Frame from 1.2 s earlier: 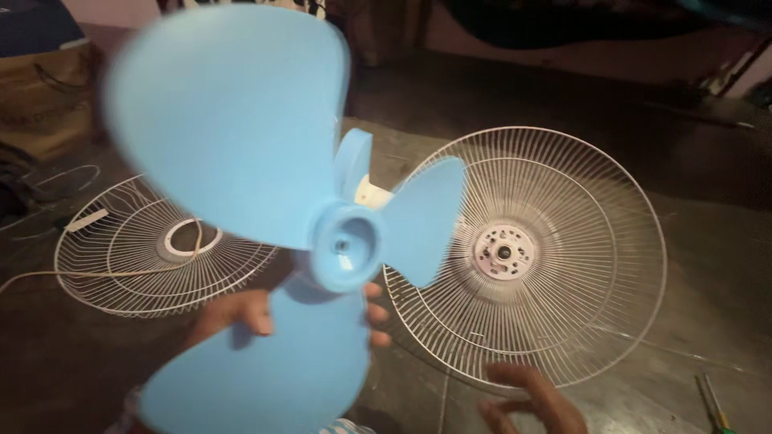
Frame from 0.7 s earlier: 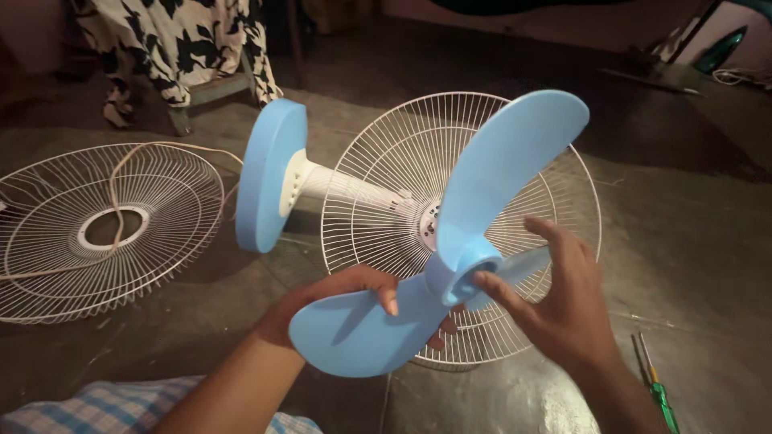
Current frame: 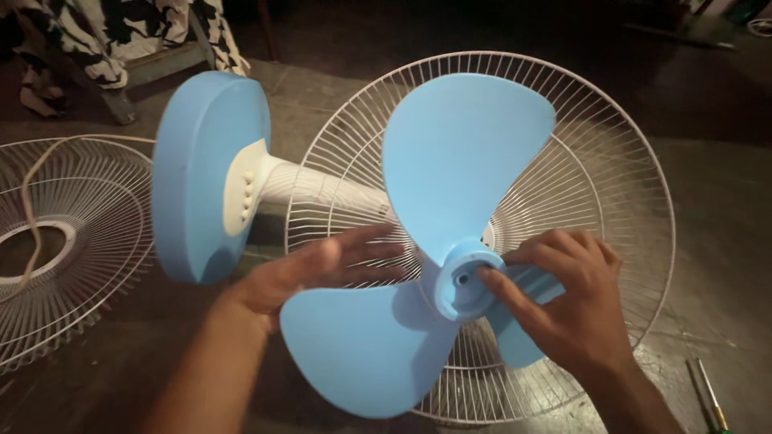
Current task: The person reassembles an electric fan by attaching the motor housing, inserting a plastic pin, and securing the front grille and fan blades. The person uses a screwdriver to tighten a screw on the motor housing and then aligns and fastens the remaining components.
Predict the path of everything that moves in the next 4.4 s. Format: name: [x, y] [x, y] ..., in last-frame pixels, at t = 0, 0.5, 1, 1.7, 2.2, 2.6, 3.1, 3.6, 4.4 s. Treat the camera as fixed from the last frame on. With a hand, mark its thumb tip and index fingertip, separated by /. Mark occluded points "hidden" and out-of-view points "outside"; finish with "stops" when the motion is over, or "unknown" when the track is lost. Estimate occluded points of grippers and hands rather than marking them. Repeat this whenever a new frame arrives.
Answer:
blue three-blade fan propeller: [466, 281] [467, 281] [483, 288] [502, 287] [476, 266] [464, 259] [463, 254] [464, 253] [471, 251]
left hand: [346, 249]/[397, 229] [454, 289]/[406, 245] [482, 294]/[455, 278] [508, 292]/[484, 280] [473, 271]/[445, 254] [460, 261]/[438, 258] [462, 254]/[438, 259] [461, 255]/[417, 267] [470, 283]/[465, 234]
right hand: [480, 282]/[505, 267] [483, 277]/[505, 266] [502, 281]/[531, 272] [515, 278]/[534, 267] [502, 272]/[514, 257] [492, 285]/[498, 263] [483, 291]/[489, 265] stops

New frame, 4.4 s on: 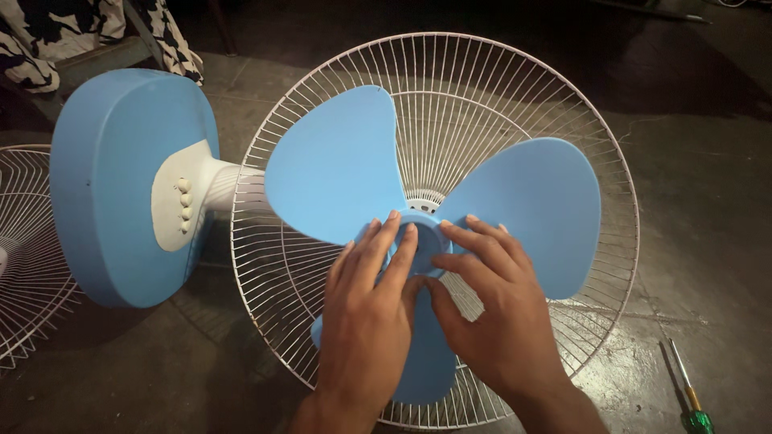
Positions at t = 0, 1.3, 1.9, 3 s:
blue three-blade fan propeller: [416, 247] [412, 246] [401, 254] [421, 275]
left hand: [418, 281]/[408, 228] [419, 283]/[421, 240] [298, 332]/[274, 330] [322, 373]/[333, 338]
right hand: [429, 286]/[434, 260] [577, 267]/[560, 244] [427, 264]/[437, 229] [399, 313]/[397, 250]

